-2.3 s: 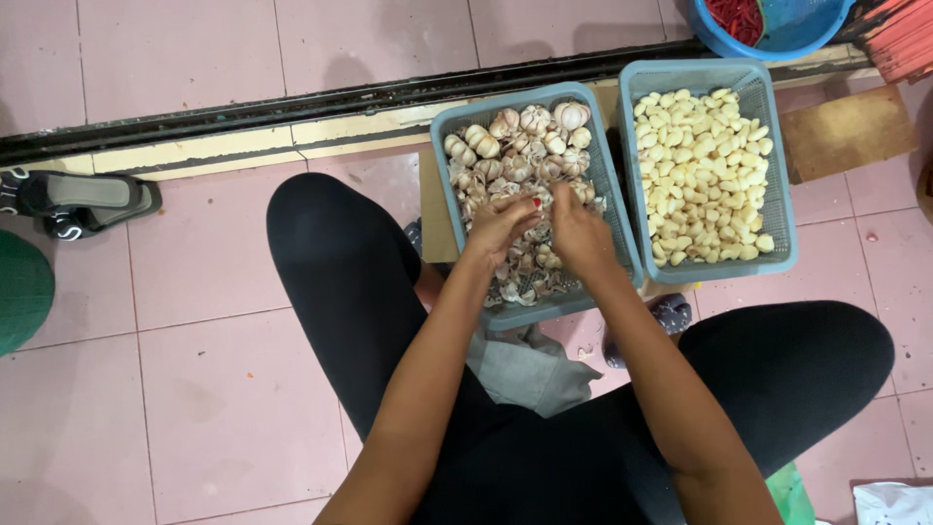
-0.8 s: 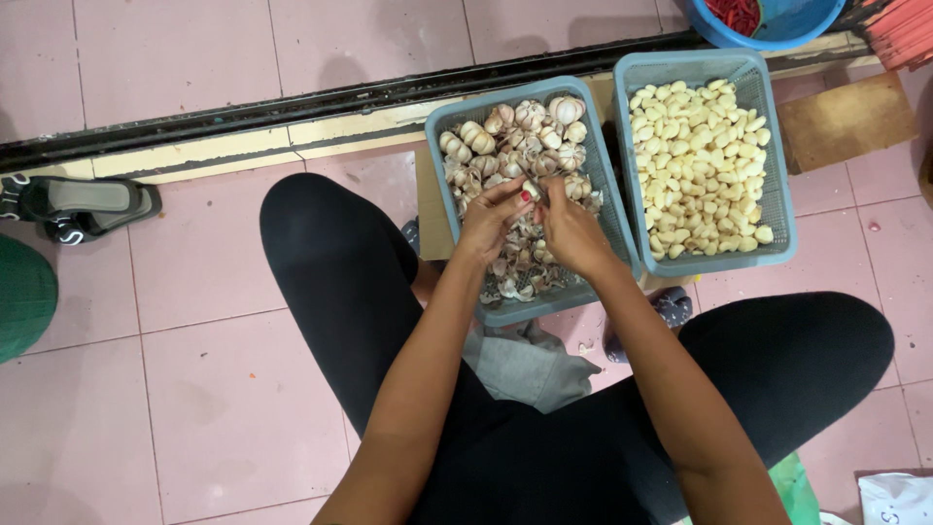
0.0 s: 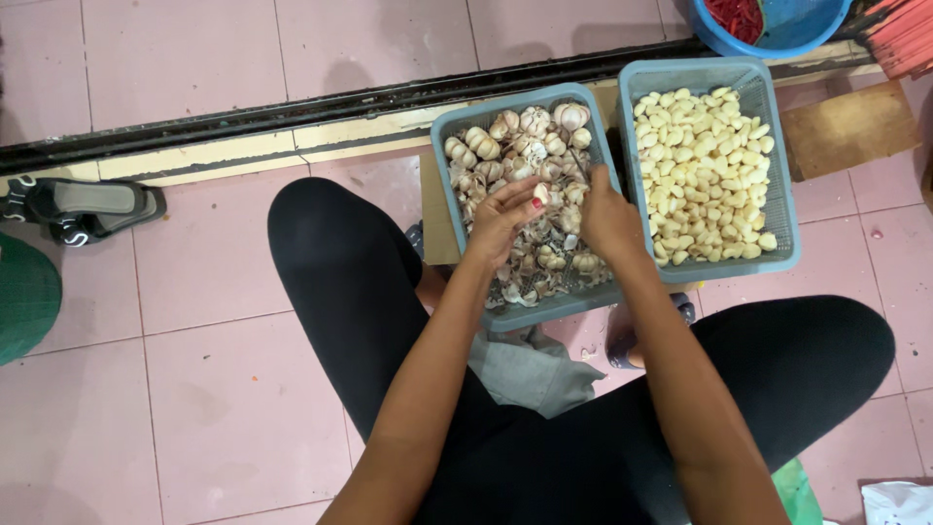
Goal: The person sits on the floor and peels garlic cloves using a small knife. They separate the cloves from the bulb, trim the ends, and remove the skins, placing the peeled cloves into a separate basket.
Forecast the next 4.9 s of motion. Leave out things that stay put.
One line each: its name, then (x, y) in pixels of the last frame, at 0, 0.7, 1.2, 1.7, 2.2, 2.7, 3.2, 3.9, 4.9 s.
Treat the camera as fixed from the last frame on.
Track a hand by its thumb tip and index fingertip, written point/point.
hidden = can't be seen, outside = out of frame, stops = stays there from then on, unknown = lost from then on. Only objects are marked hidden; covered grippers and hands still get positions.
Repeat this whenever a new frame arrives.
small knife: (596, 160) (545, 185) (543, 186) (582, 182) (550, 184) (555, 193) (549, 190) (541, 195) (542, 196)
left hand: (541, 198)/(539, 173) (534, 194)/(532, 173) (533, 191)/(534, 177) (529, 191)/(532, 175) (537, 195)/(535, 179) (536, 195)/(534, 178) (535, 196)/(535, 179) (530, 187)/(533, 176) (524, 188)/(533, 181)
right hand: (588, 197)/(596, 177) (546, 212)/(551, 177) (556, 216)/(551, 195) (578, 196)/(591, 190) (551, 208)/(557, 179) (554, 208)/(555, 186) (549, 211)/(553, 186) (548, 214)/(550, 182) (546, 216)/(548, 191)

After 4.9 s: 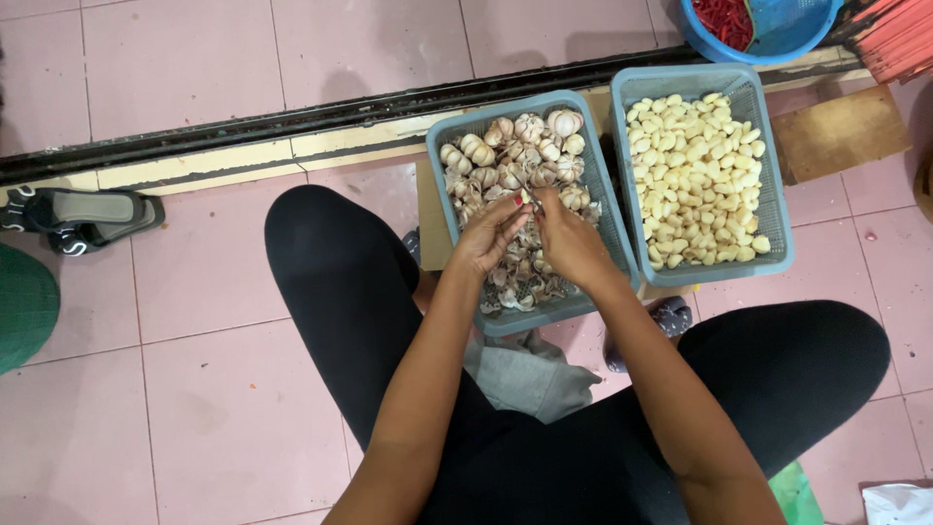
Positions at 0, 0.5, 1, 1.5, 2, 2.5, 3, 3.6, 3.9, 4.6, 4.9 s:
small knife: (535, 201) (537, 195) (539, 192) (541, 190) (546, 189) (538, 187) (537, 187) (559, 187) (538, 189) stops
right hand: (540, 221)/(541, 196) (543, 217)/(542, 187) (570, 203)/(574, 181) (548, 216)/(547, 184) (546, 208)/(552, 186) (542, 210)/(545, 182) (544, 211)/(540, 181) (549, 202)/(564, 189) (542, 208)/(548, 179) stops

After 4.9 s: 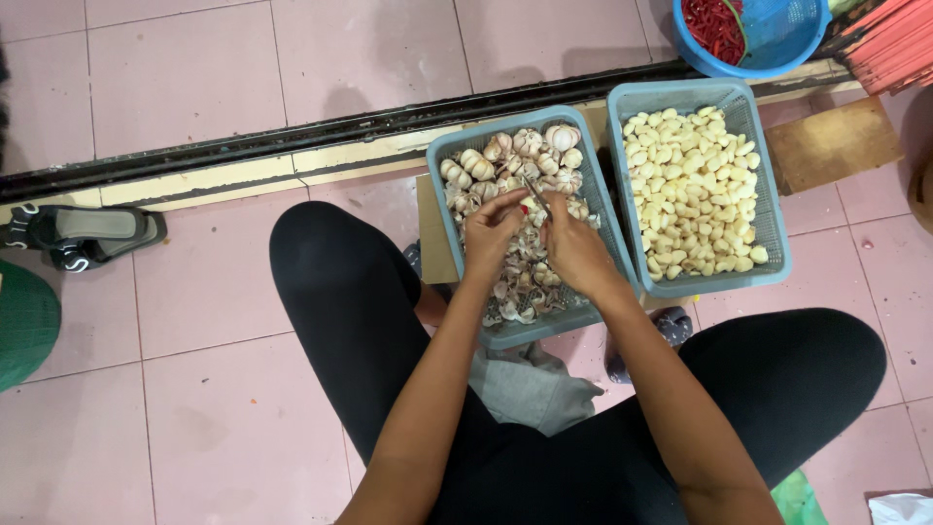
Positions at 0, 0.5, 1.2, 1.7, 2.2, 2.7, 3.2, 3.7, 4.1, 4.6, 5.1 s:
small knife: (539, 200) (536, 201) (563, 192) (536, 207) (550, 210) (758, 184) (641, 251) (647, 255) (653, 254) (692, 238) (672, 208)
garlic clove: (528, 204) (527, 208) (524, 203) (523, 205) (546, 225) hidden hidden hidden hidden hidden hidden
gray-blue basket of unpeeled garlic: (529, 225) (529, 225) (529, 225) (529, 225) (529, 225) (529, 225) (537, 227) (543, 224) (542, 219) (585, 195) (572, 188)
gray-blue basket of peeled garlic: (698, 187) (698, 187) (698, 187) (698, 187) (698, 187) (698, 187) (704, 197) (697, 198) (699, 196) (731, 189) (733, 180)
left hand: (523, 210)/(524, 192) (526, 210)/(523, 192) (517, 204)/(524, 187) (519, 203)/(520, 188) (535, 223)/(536, 212) (510, 241)/(514, 225) (489, 250)/(494, 222) (483, 223)/(477, 191) (479, 209)/(463, 198) (559, 187)/(519, 154) (567, 247)/(567, 246)
right hand: (544, 225)/(548, 195) (541, 227)/(543, 198) (566, 212)/(573, 199) (535, 227)/(542, 197) (548, 239)/(557, 215) (730, 203)/(740, 189) (635, 265)/(650, 254) (646, 284)/(661, 269) (647, 287)/(659, 274) (669, 266)/(702, 252) (649, 234)/(672, 222)

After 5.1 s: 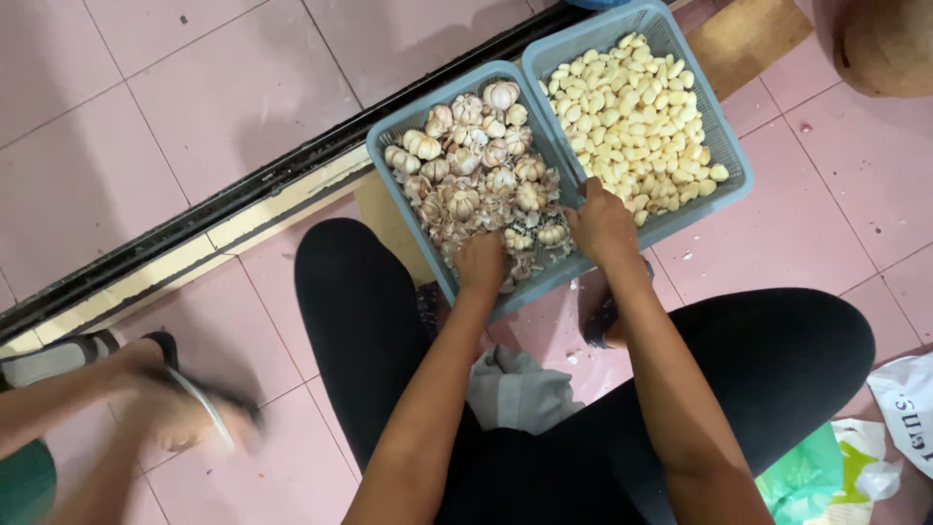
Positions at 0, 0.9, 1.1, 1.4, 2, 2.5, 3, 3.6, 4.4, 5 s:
small knife: (580, 178) (574, 146) (570, 90) (561, 97) (526, 105) (517, 88) (516, 76) (532, 83) (550, 100) (519, 92)
garlic clove: hidden (542, 169) (535, 125) (508, 115) (499, 93) (502, 90) (504, 92) (513, 94) (500, 88) (510, 95)
left hand: (497, 245)/(497, 243) (545, 172)/(547, 160) (539, 138)/(539, 118) (501, 117)/(508, 99) (499, 101)/(495, 80) (502, 100)/(497, 84) (507, 101)/(500, 85) (505, 103)/(507, 86) (499, 103)/(497, 71) (506, 107)/(501, 81)
right hand: (566, 211)/(586, 191) (555, 143)/(552, 167) (550, 101)/(546, 112) (539, 109)/(537, 122) (519, 112)/(512, 89) (515, 111)/(521, 77) (515, 106)/(530, 92) (524, 105)/(535, 97) (538, 110)/(541, 106) (519, 119)/(524, 80)

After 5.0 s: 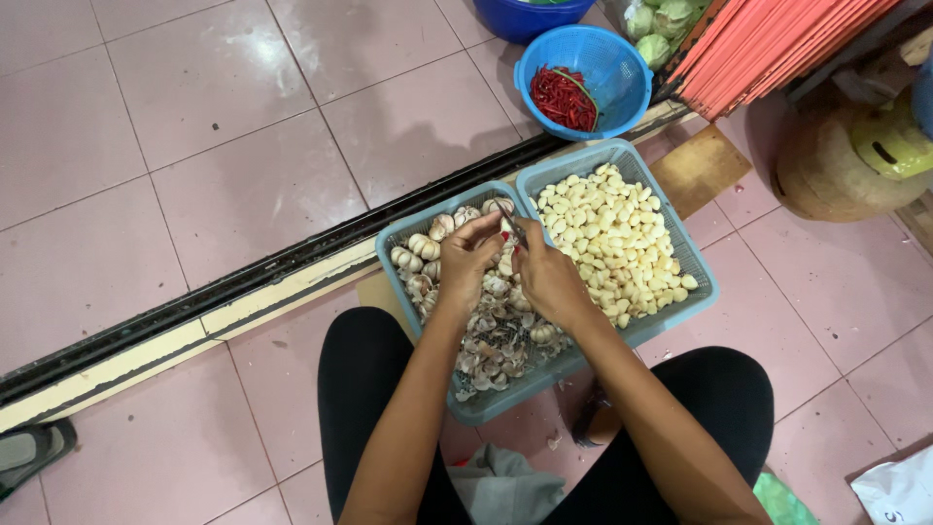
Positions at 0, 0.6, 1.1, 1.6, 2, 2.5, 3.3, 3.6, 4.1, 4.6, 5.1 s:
small knife: (516, 229) (518, 228) (538, 221) (512, 229) (512, 234) (519, 229) (529, 231) (522, 227) (518, 224) (531, 227) (537, 245)
garlic clove: (506, 226) (509, 225) (506, 224) (500, 224) (500, 230) (507, 227) (508, 226) (507, 226) (509, 227) (521, 239) (525, 244)
left hand: (502, 237)/(498, 214) (507, 237)/(502, 215) (498, 229)/(502, 215) (494, 228)/(496, 218) (494, 233)/(495, 224) (502, 235)/(501, 221) (499, 237)/(502, 217) (501, 238)/(504, 216) (505, 239)/(501, 223) (515, 247)/(517, 229) (525, 254)/(520, 233)
right hand: (516, 252)/(521, 220) (518, 250)/(522, 219) (534, 240)/(540, 215) (516, 251)/(515, 218) (520, 255)/(515, 226) (523, 252)/(523, 221) (529, 250)/(532, 227) (520, 249)/(529, 221) (519, 249)/(525, 223) (535, 247)/(537, 222) (553, 260)/(550, 231)

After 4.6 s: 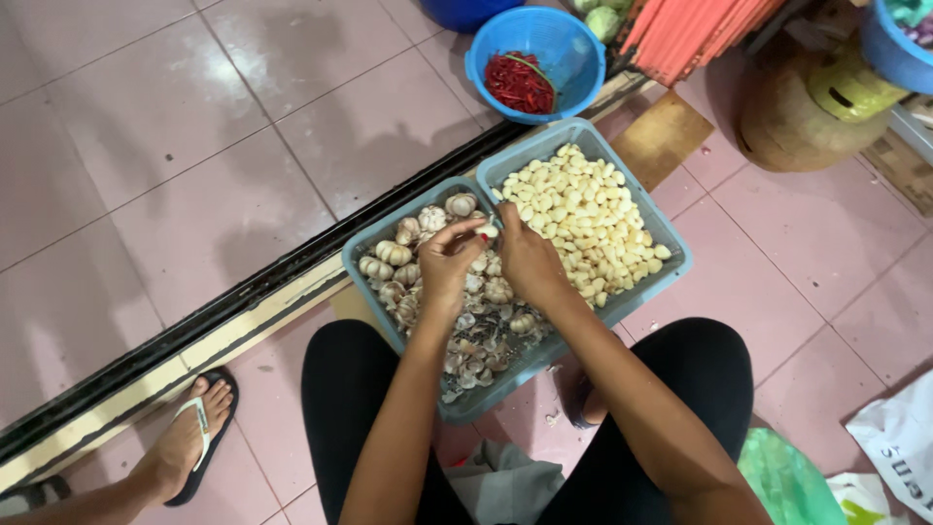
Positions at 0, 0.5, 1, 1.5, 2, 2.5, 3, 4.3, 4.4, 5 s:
small knife: (497, 217) (506, 234) (502, 242) (477, 250) (483, 246) (474, 257) (475, 256) (498, 250) (496, 251) (478, 253)
garlic clove: (488, 230) (493, 235) (473, 249) (468, 252) (459, 248) (465, 250) stops
left hand: (483, 240)/(483, 221) (494, 245)/(486, 225) (473, 259)/(466, 240) (469, 262)/(459, 245) (458, 259)/(454, 239) (460, 258)/(458, 240) (458, 259)/(453, 237) (475, 268)/(460, 237) (477, 265)/(466, 241) (470, 262)/(466, 242)
right hand: (503, 237)/(503, 212) (523, 247)/(516, 219) (506, 264)/(504, 232) (482, 276)/(484, 244) (485, 266)/(488, 257) (482, 279)/(481, 245) (485, 271)/(483, 250) (498, 267)/(499, 240) (500, 266)/(499, 238) (485, 274)/(488, 245)

